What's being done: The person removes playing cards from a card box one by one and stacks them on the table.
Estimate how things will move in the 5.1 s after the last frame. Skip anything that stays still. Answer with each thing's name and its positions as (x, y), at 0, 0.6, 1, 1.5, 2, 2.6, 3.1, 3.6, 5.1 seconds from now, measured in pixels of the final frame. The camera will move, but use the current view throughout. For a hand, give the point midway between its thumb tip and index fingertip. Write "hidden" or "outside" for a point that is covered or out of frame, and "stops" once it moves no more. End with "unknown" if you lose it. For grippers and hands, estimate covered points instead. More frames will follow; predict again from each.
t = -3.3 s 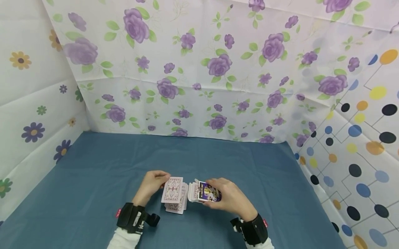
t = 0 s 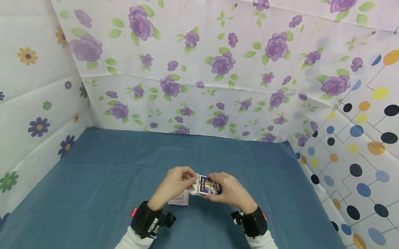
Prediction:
red-backed playing card: hidden hidden (196, 185) (191, 185) (188, 179) (184, 176) (179, 187) (179, 190) (176, 194)
left hand: (194, 177) (193, 189) (192, 189) (188, 185) (179, 176) (172, 169) (169, 175) (169, 178) (195, 192)

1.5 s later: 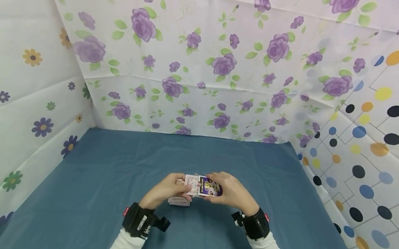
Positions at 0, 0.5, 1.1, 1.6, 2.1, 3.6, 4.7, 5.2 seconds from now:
red-backed playing card: (192, 184) (190, 179) (185, 176) (180, 187) (181, 189) (178, 193) stops
left hand: (189, 185) (180, 176) (173, 169) (170, 175) (171, 178) (197, 192) (193, 181) (187, 178)

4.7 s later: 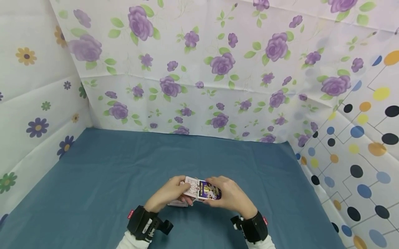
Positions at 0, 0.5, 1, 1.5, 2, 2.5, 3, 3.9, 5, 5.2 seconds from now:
red-backed playing card: (192, 187) (189, 185) (186, 180) (180, 176) (175, 185) (175, 188) (176, 189) (178, 189) (177, 180) (177, 180)
left hand: (191, 182) (185, 178) (180, 178) (173, 171) (168, 177) (168, 181) (169, 183) (169, 182) (194, 189) (193, 192)

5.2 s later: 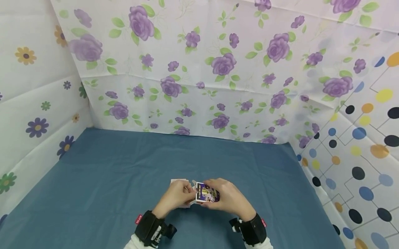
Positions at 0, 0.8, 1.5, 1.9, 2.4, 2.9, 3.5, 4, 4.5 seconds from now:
red-backed playing card: hidden (193, 189) (188, 188) (187, 186) (182, 184) (173, 190) (177, 191) stops
left hand: (193, 193) (194, 192) (184, 185) (180, 183) (172, 175) (171, 175) (171, 179) stops

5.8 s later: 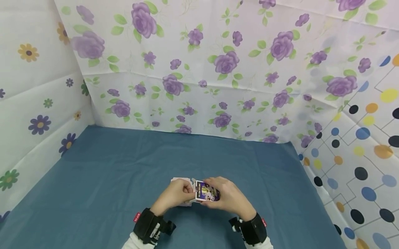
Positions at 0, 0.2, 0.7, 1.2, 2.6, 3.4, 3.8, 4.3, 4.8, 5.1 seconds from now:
red-backed playing card: hidden (193, 187) (192, 188) (189, 186) (175, 185) (176, 190) (177, 190) (178, 191) (178, 181) (178, 181)
left hand: (191, 194) (192, 194) (189, 189) (182, 181) (171, 171) (168, 182) (169, 183) (169, 183) (193, 186) (194, 192)

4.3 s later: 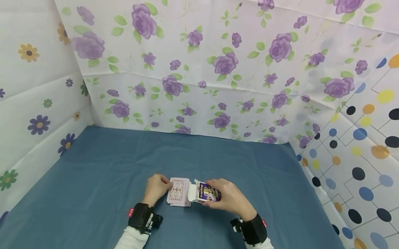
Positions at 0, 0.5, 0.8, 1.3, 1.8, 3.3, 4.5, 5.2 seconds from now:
red-backed playing card: (178, 191) (178, 181) (178, 181) (178, 181) (178, 181) (178, 181) (178, 181) hidden
red-backed playing card: hidden hidden hidden hidden hidden (192, 189) (175, 182) (173, 188)
left hand: (169, 183) (192, 186) (193, 192) (191, 192) (191, 191) (190, 187) (169, 171) (166, 179)

